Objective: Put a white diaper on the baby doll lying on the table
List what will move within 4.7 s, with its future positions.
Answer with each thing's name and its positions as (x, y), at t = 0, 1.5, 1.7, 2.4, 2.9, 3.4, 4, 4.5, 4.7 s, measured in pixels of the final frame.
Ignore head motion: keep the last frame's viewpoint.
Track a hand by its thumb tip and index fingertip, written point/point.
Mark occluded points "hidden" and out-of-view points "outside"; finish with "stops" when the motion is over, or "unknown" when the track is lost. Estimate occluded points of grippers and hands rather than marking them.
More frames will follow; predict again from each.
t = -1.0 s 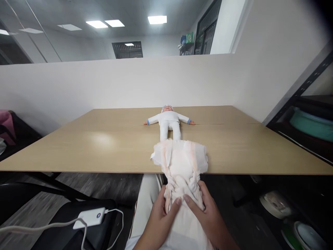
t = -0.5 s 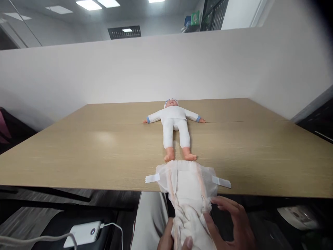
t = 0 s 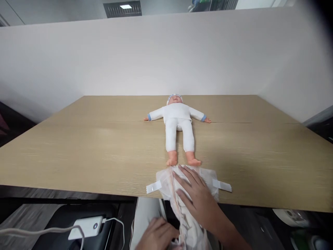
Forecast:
white diaper: (188, 207) (189, 200) (187, 186) (179, 158) (174, 142) stops
baby doll in white outfit: (178, 121) (178, 119) (175, 112) (168, 105) (171, 111) (175, 118) (173, 115) stops
right hand: (181, 191)/(173, 174) (176, 180)/(171, 165) (173, 164)/(168, 151) unknown

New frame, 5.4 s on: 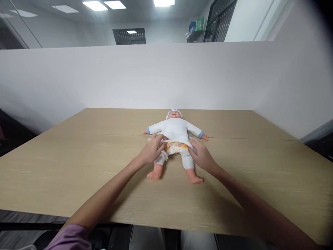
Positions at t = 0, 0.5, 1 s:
white diaper: (176, 148) (175, 136) (174, 144)
left hand: (165, 144)/(167, 143) (169, 124)/(168, 125) unknown
right hand: (189, 147)/(186, 147) (182, 125)/(180, 128) (183, 132)/(180, 135)

